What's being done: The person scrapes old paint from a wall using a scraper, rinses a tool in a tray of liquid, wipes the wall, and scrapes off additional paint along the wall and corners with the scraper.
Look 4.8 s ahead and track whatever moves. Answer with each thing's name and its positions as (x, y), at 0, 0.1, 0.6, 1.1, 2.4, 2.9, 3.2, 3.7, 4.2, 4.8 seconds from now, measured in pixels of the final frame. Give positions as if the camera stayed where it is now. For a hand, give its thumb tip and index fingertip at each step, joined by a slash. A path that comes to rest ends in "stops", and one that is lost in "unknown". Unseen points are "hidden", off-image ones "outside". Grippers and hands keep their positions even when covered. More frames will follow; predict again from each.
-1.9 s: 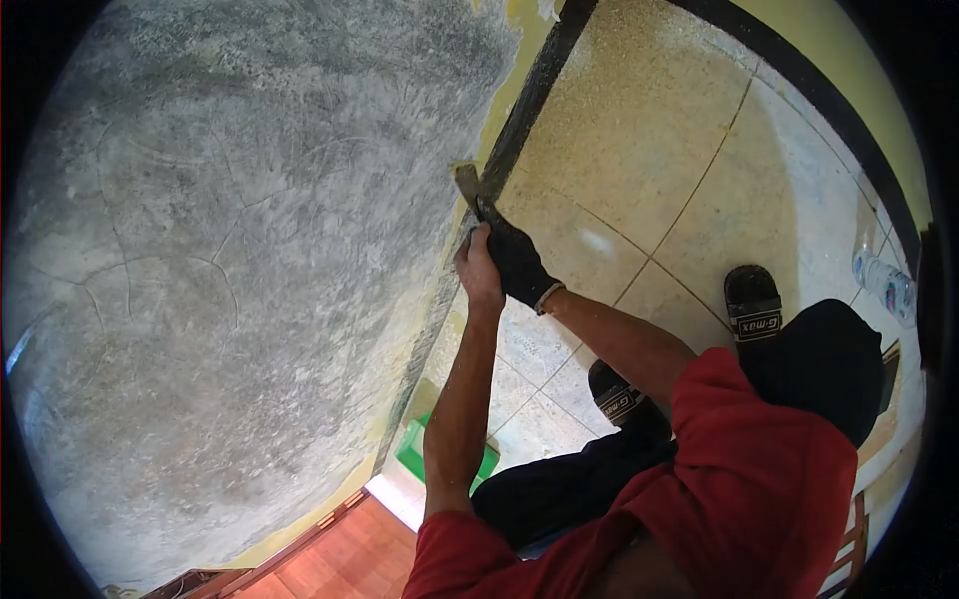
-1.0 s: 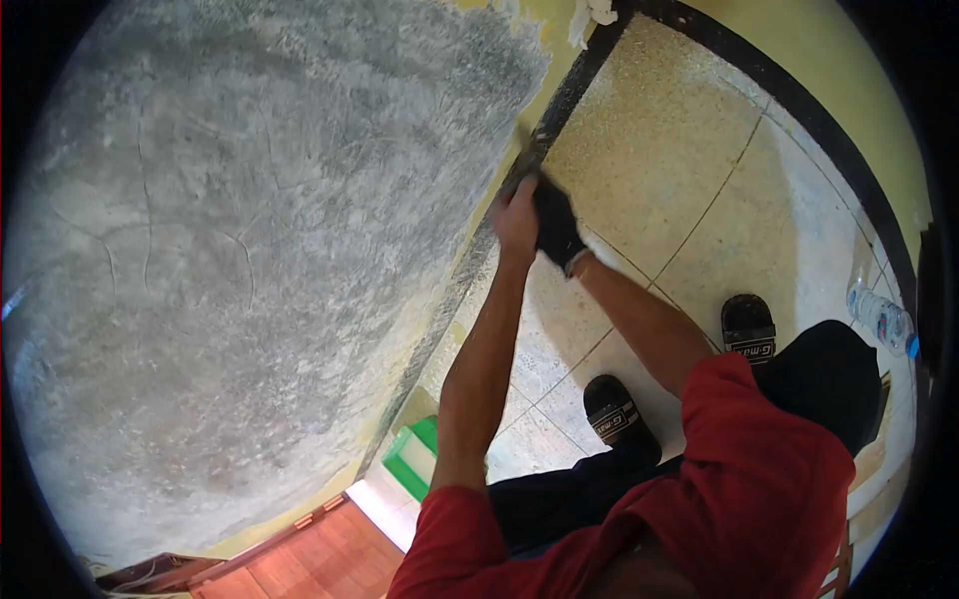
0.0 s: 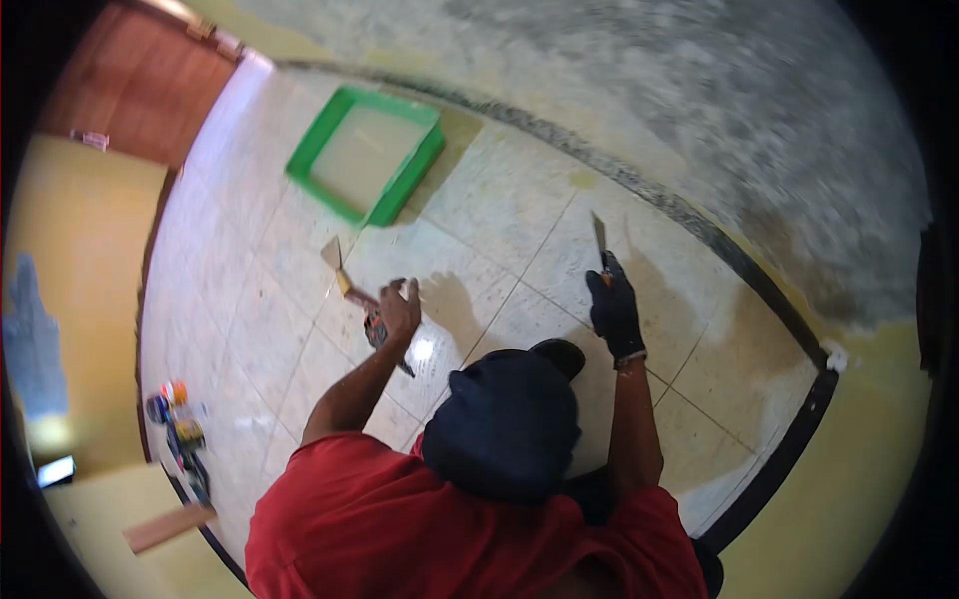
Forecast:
metal paint scraper with black and orange handle: (602, 252) (598, 256) (592, 292) (654, 346) (684, 369) (681, 376) (689, 375) (714, 387) (721, 419) (722, 406)
black and orange glove used as a rag: (378, 332) (378, 332) (369, 306) (306, 175) (343, 131) (338, 132) (348, 132) (406, 94) (910, 212) (833, 361)
left hand: (416, 284)/(400, 282) (386, 284)/(365, 281) (390, 316)/(365, 311) (309, 188)/(320, 195) (343, 123)/(340, 131) (323, 113)/(321, 128) (325, 116)/(327, 129) (387, 96)/(393, 94) (874, 163)/(875, 125) (781, 299)/(794, 302)
right hand: (590, 276)/(606, 257) (586, 279)/(598, 267) (592, 313)/(605, 282) (650, 366)/(665, 340) (677, 391)/(695, 368) (676, 398)/(692, 375) (682, 400)/(697, 377) (702, 416)/(714, 403) (709, 444)/(719, 426) (710, 432)/(716, 408)

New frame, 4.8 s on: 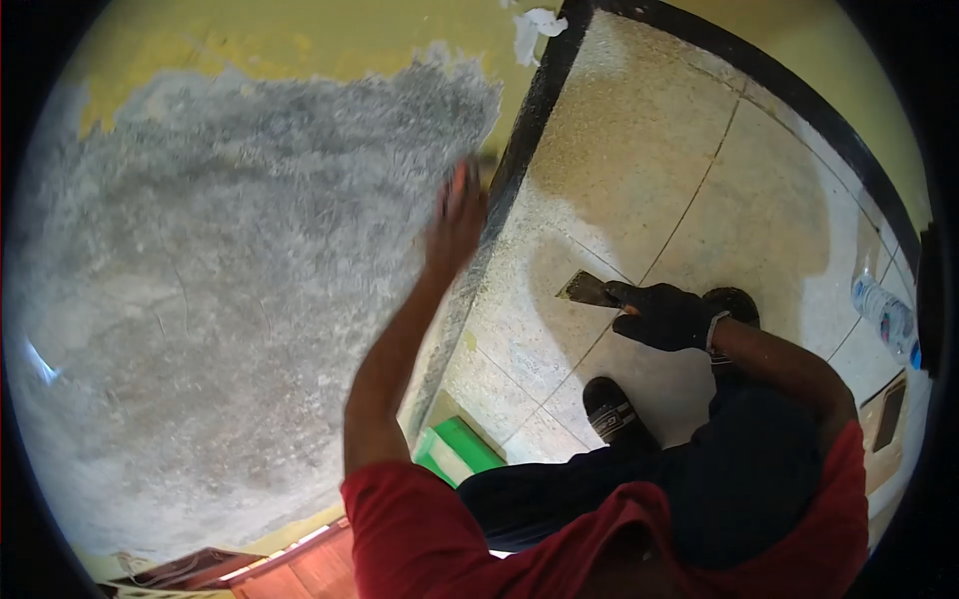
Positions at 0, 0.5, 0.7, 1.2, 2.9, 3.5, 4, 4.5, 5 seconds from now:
metal paint scraper with black and orange handle: (601, 295) (625, 275) (624, 254) (629, 260) (632, 262) (646, 250) (619, 289) (636, 265) (546, 339)
black and orange glove used as a rag: (465, 177) (478, 148) (484, 136) (498, 107) (330, 96) (468, 191) (376, 114) (443, 302) (460, 514)
left hand: (481, 205)/(478, 181) outside outside (501, 146)/(514, 123) (291, 127)/(274, 99) (460, 208)/(465, 184) (357, 149)/(352, 106) (456, 310)/(455, 294) (484, 505)/(469, 506)
right hand: (622, 325)/(615, 288) (643, 305)/(637, 273) (640, 284)/(636, 254) (643, 290)/(640, 258) (645, 290)/(643, 262) (658, 286)/(657, 252) (638, 317)/(637, 283) (647, 295)/(650, 260) (561, 361)/(555, 322)

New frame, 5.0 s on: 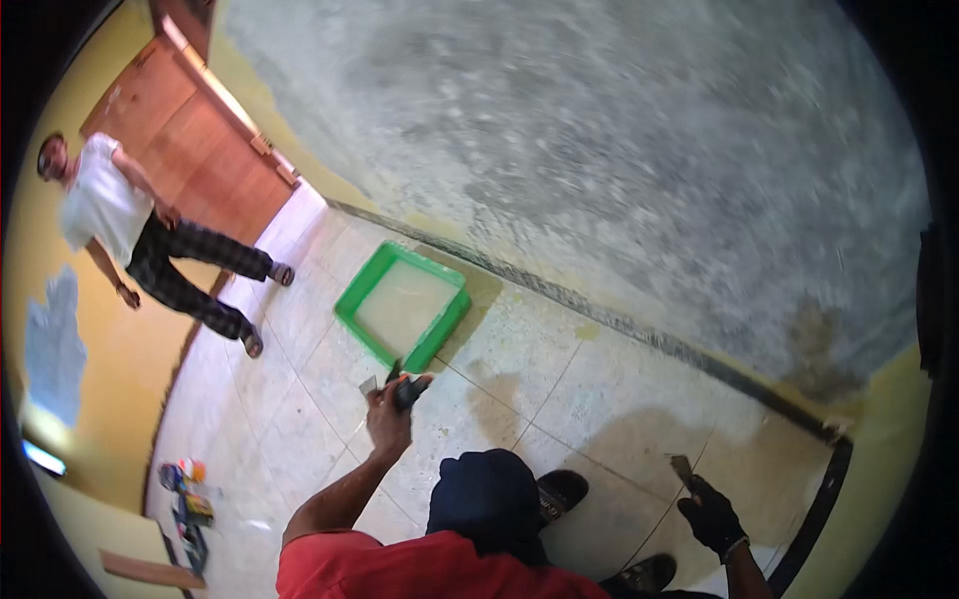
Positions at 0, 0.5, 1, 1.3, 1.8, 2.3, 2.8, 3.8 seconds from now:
metal paint scraper with black and orange handle: (688, 478) (527, 385) (566, 320) (664, 351) (693, 362) (681, 359) (696, 362) (702, 360)
black and orange glove used as a rag: (405, 389) (383, 417) hidden hidden hidden hidden (398, 421) (398, 421)
left hand: (411, 403)/(402, 382) (384, 422)/(369, 420) (437, 394)/(435, 392) (589, 349)/(579, 343) (678, 397)/(667, 385) (646, 387)/(648, 375) (703, 394)/(675, 398) (680, 380)/(676, 370)
right hand: (683, 503)/(697, 479) (537, 418)/(545, 374) (555, 354)/(570, 332) (641, 363)/(656, 356) (649, 354)/(660, 351) (648, 345)/(657, 338) (621, 356)/(624, 347) (610, 351)/(610, 343)

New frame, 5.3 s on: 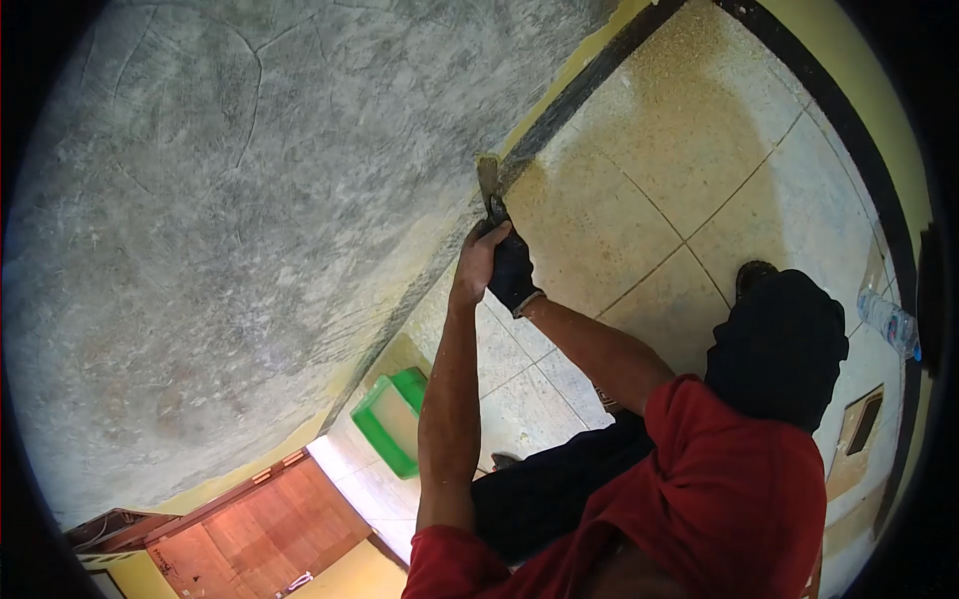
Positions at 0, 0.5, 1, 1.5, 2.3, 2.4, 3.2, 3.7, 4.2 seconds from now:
metal paint scraper with black and orange handle: (491, 192) (498, 183) (505, 171) (528, 150) (543, 143) (547, 135) (558, 87) (553, 115) (565, 90)
left hand: (509, 220)/(515, 223) (514, 211)/(520, 215) (510, 204)/(513, 207) (541, 175)/(538, 176) (579, 173)/(580, 187) (593, 170)/(588, 183) (579, 134)/(569, 136) (583, 150)/(572, 153) (589, 129)/(565, 133)
right hand: (479, 238)/(483, 220) (497, 217)/(487, 208) (482, 234)/(488, 215) (512, 205)/(520, 176) (562, 190)/(543, 179) (571, 187)/(551, 174) (530, 137)/(524, 122) (539, 166)/(529, 147) (535, 143)/(528, 132)

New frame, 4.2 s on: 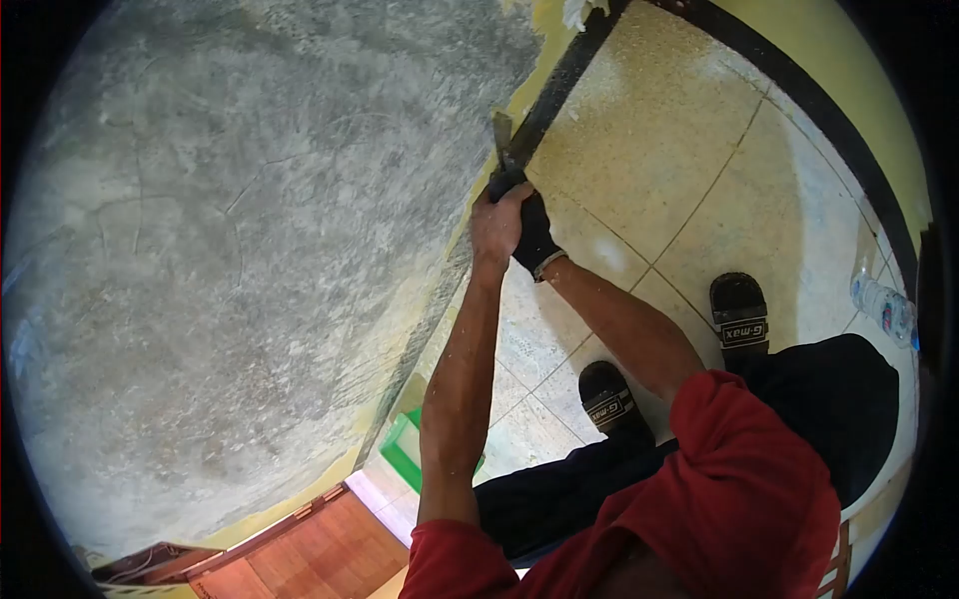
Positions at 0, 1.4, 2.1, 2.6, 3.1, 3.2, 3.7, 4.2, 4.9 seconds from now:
metal paint scraper with black and orange handle: (503, 150) (495, 170) (496, 167) (489, 182) (499, 166) stops
left hand: (523, 190)/(510, 191) (526, 197)/(517, 201) (524, 203)/(511, 206) (513, 213)/(506, 216) (528, 197)/(521, 194) (525, 201)/(518, 200) (511, 200)/(509, 206) (524, 190)/(522, 197) (516, 196)/(507, 201)
right hand: (487, 204)/(481, 193) (515, 207)/(496, 191) (497, 220)/(486, 202) (487, 234)/(484, 210) (501, 221)/(497, 201) (499, 227)/(496, 209) (494, 225)/(495, 202) (507, 219)/(507, 199) (509, 211)/(494, 192)

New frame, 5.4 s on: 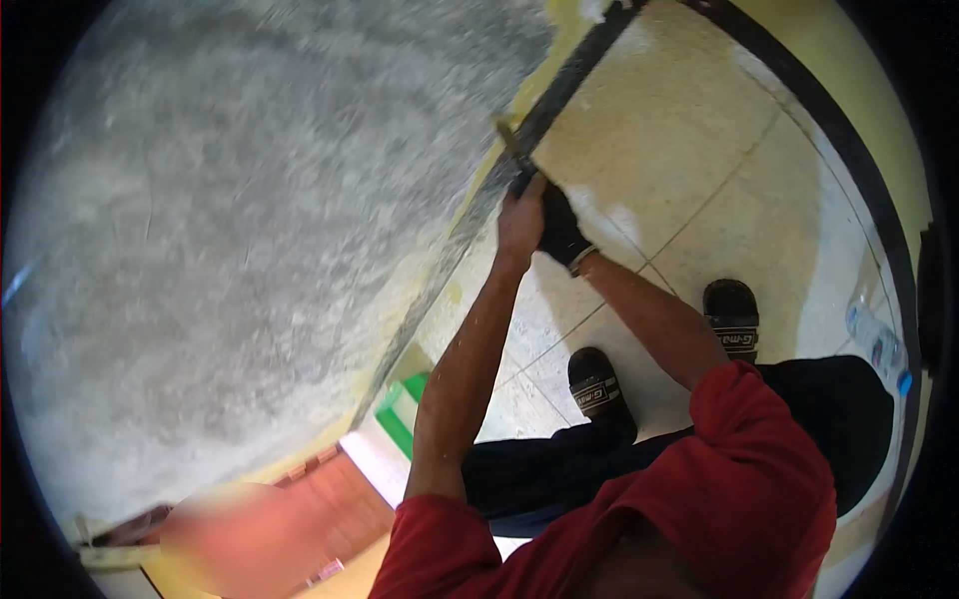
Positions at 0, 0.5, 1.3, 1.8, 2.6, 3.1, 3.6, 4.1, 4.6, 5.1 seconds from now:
metal paint scraper with black and orange handle: (515, 151) (506, 180) (488, 149) (486, 145) (505, 138) (512, 124) (546, 67) (555, 48) (558, 52) (573, 31)
left hand: (535, 175)/(527, 181) (635, 252)/(547, 193) (418, 411)/(406, 283) (407, 370)/(424, 278) (532, 176)/(520, 159) (541, 161)/(521, 141) (577, 116)/(549, 102) (594, 89)/(557, 77) (609, 89)/(554, 76) (611, 81)/(571, 70)
right hand: (513, 208)/(516, 175) (370, 302)/(370, 283) (475, 183)/(489, 167) (483, 181)/(497, 161) (485, 182)/(488, 160) (494, 175)/(498, 147) (526, 130)/(530, 108) (549, 105)/(552, 87) (557, 104)/(558, 89) (571, 88)/(562, 76)

